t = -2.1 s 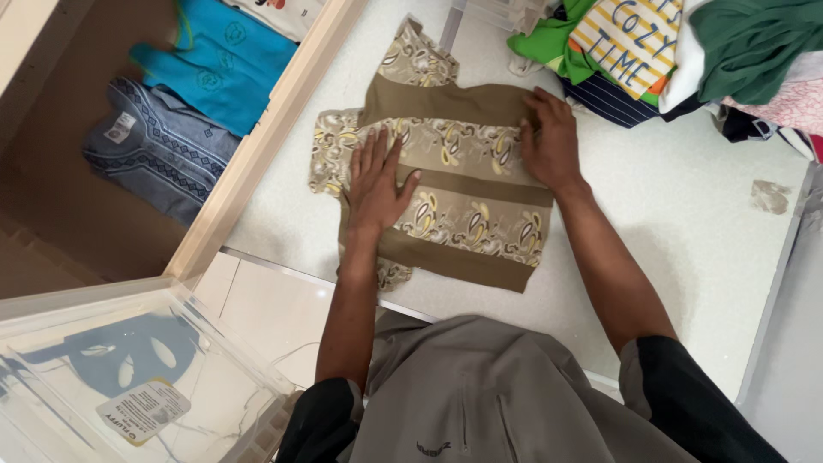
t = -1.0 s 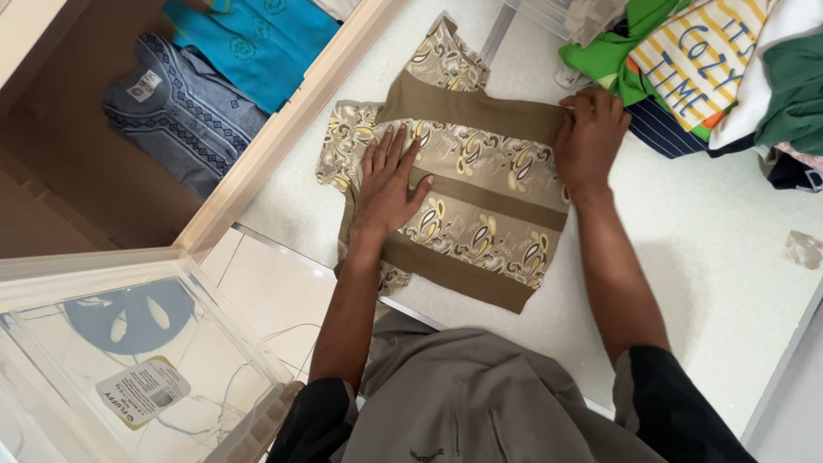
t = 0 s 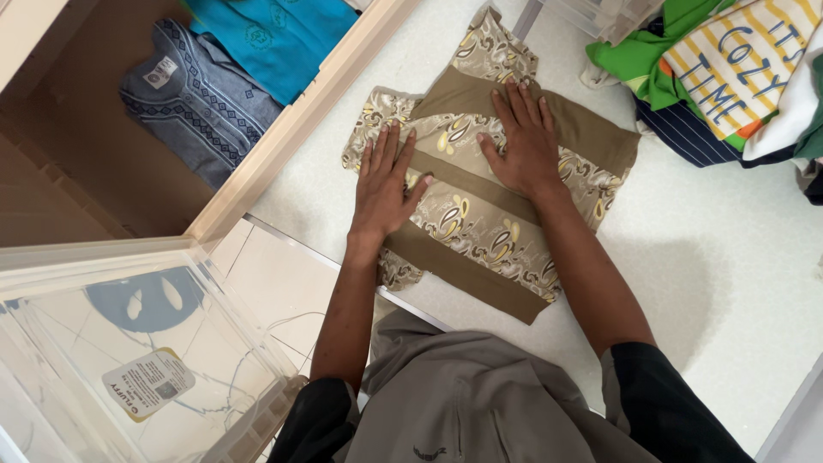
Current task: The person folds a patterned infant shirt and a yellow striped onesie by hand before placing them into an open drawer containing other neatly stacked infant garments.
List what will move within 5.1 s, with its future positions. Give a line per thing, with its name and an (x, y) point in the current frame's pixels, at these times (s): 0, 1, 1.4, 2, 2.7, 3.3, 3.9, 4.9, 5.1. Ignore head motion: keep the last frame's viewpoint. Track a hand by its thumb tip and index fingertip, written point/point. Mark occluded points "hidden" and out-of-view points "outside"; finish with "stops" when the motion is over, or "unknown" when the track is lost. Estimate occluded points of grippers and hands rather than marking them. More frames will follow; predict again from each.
left hand: (431, 177)/(411, 131) (507, 68)/(519, 46) (510, 59)/(526, 28) (508, 54)/(518, 44) (482, 104)/(490, 97) (441, 160)/(457, 141) (460, 147)/(449, 123) (484, 147)/(463, 90) (485, 145)/(469, 87)
right hand: (482, 137)/(497, 91) (482, 134)/(519, 75) (482, 134)/(531, 72) (543, 123)/(557, 87) (611, 169)/(617, 158) (594, 201)/(592, 185) (572, 187)/(582, 184) (522, 196)/(560, 143) (527, 194)/(567, 142)

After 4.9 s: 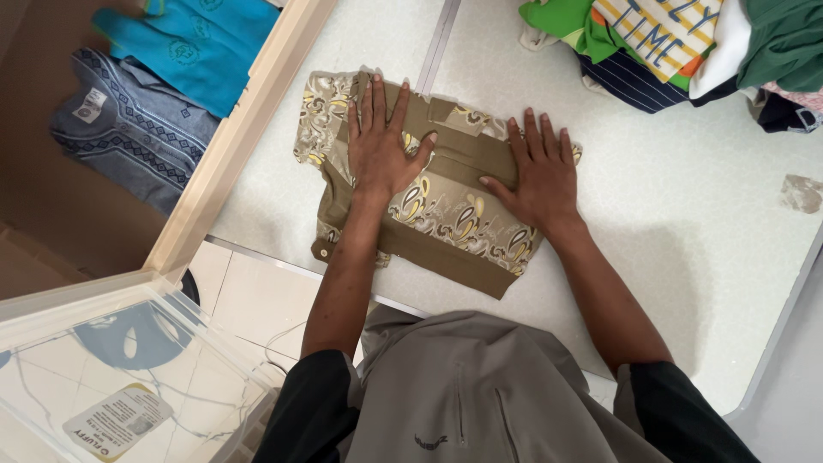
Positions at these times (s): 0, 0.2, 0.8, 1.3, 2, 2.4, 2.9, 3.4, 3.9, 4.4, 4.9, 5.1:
olive paisley patterned infant shirt: (437, 183) (440, 181) (440, 158) (441, 163) (436, 170) (445, 184) (446, 177) (443, 152) (433, 146) (419, 145) (430, 150) (440, 153)
left hand: (434, 136)/(403, 81) (436, 134)/(408, 77) (413, 109)/(403, 75) (368, 168)/(359, 139) (360, 235)/(328, 220) (358, 239)/(350, 235) (361, 177)/(345, 177) (369, 93)/(353, 94) (427, 129)/(410, 100) (425, 132)/(402, 92) (406, 140)/(407, 124) (405, 142)/(391, 112)
right hand: (482, 180)/(511, 120) (486, 177)/(517, 118) (491, 151)/(521, 96) (492, 156)/(525, 103) (476, 281)/(463, 256) (482, 280)/(479, 274) (510, 248)/(508, 238) (514, 198)/(518, 183) (527, 195)/(533, 178) (439, 180)/(438, 144) (436, 196)/(445, 150) (445, 202)/(457, 155)

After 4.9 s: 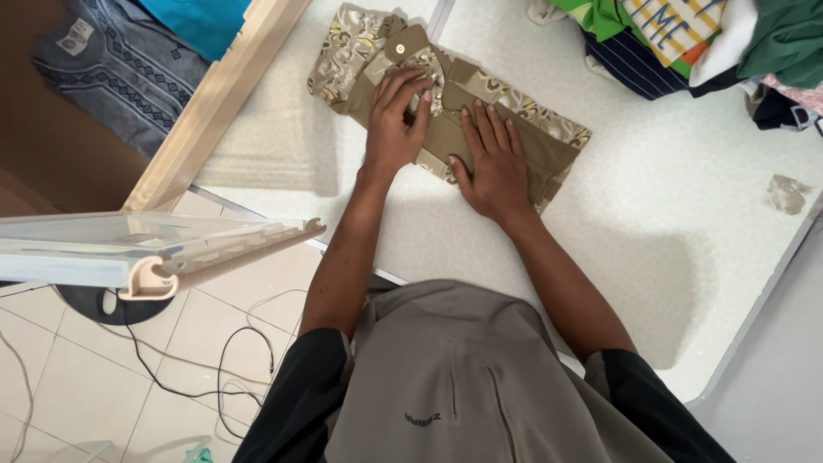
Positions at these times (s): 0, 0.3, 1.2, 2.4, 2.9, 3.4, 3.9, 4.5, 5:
olive paisley patterned infant shirt: (450, 109) (460, 114) (488, 130) (515, 130) (482, 109) (451, 96) (422, 78) stops
left hand: (427, 97)/(429, 80) (425, 100)/(413, 67) (454, 120)/(438, 82) (611, 220)/(610, 209) (477, 143)/(479, 112) (424, 126)/(409, 108) (376, 93)/(367, 80) (395, 107)/(390, 93) (397, 112)/(397, 80)
right hand: (452, 159)/(466, 111) (461, 165)/(478, 117) (524, 200)/(545, 150) (656, 147)/(667, 141) (557, 55)/(549, 50) (462, 47)/(464, 38) (426, 18)/(437, 10) (421, 112)/(424, 108) (411, 110)/(416, 60)

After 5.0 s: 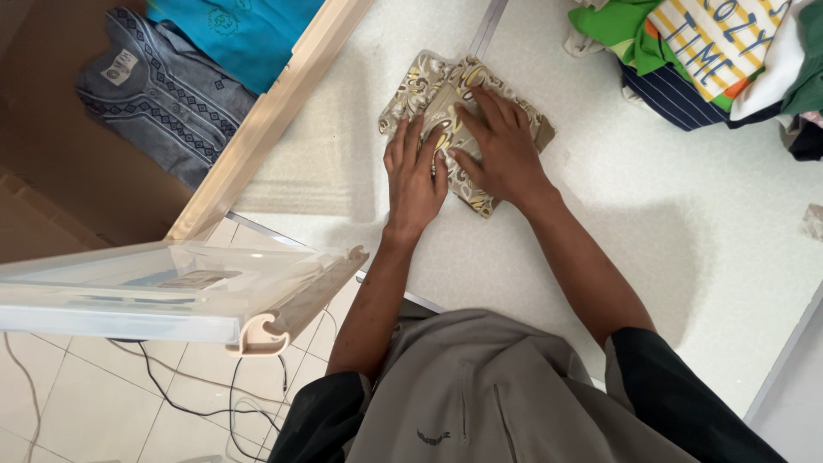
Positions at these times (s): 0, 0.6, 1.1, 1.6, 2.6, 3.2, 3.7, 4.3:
olive paisley patterned infant shirt: (463, 129) (469, 128) (472, 139) (539, 83) (479, 163) (466, 164) (458, 170) (477, 133)
left hand: (438, 156)/(439, 126) (442, 156)/(433, 118) (452, 158)/(437, 121) (455, 161)/(434, 128) (436, 151)/(401, 112) (425, 155)/(421, 137) (421, 176)/(394, 146) (467, 142)/(437, 101)
right hand: (452, 154)/(458, 107) (523, 120)/(533, 90) (525, 140)/(532, 129) (580, 72)/(590, 52) (454, 236)/(453, 205) (494, 158)/(508, 129) (489, 164)/(506, 121) (490, 159)/(520, 107)

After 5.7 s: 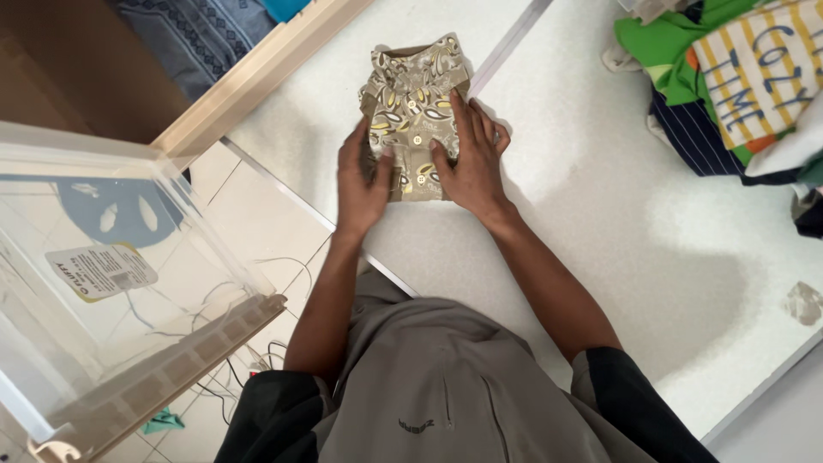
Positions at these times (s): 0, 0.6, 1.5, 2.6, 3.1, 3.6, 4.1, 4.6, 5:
olive paisley patterned infant shirt: (417, 122) (424, 115) (208, 59) (131, 108) (144, 123) (137, 123) (164, 83) stops
left hand: (388, 152)/(366, 121) (390, 128)/(399, 107) (155, 110)/(140, 69) (99, 73)/(93, 70) (151, 77)/(115, 70) (175, 81)/(150, 94) (268, 88)/(242, 78) (464, 87)/(445, 61) (589, 112)/(586, 76)
right hand: (436, 146)/(459, 93) (456, 141)/(445, 84) (225, 55)/(169, 9) (115, 51)/(94, 32) (167, 62)/(143, 54) (234, 85)/(220, 50) (339, 131)/(332, 79) (486, 144)/(499, 96) (594, 156)/(630, 117)

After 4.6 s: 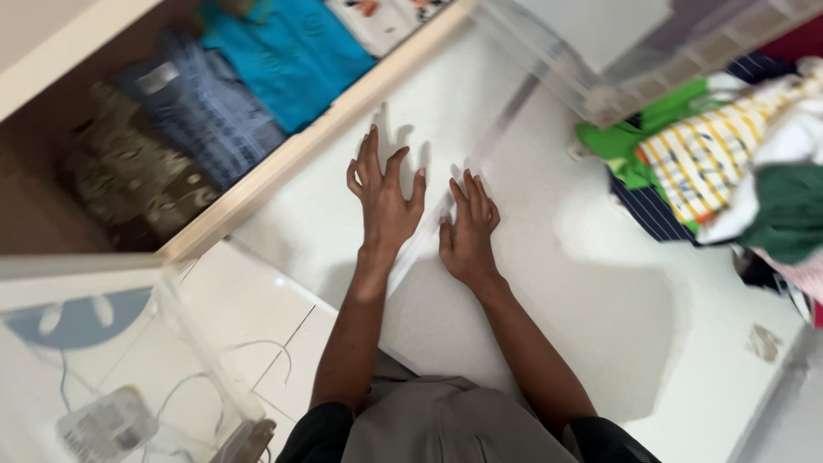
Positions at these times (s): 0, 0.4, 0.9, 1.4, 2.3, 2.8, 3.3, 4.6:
yellow striped onesie: (714, 154) (714, 154) (714, 154) (687, 143) (692, 151) (648, 177) (546, 202) (528, 214)
dark green garment: (784, 212) (784, 212) (784, 212) (784, 212) outside outside stops
left hand: (422, 174)/(404, 152) (532, 193)/(527, 163) (664, 235)/(678, 198) (728, 213)/(740, 170) (686, 212)/(720, 194) (647, 212)/(661, 199) (582, 233)/(589, 219) (493, 209)/(506, 197)
right hand: (447, 221)/(454, 180) (543, 229)/(569, 196) (676, 247)/(714, 219) (733, 257)/(773, 224) outside (730, 242)/(768, 212) (569, 259)/(597, 228) (614, 241)/(648, 209)

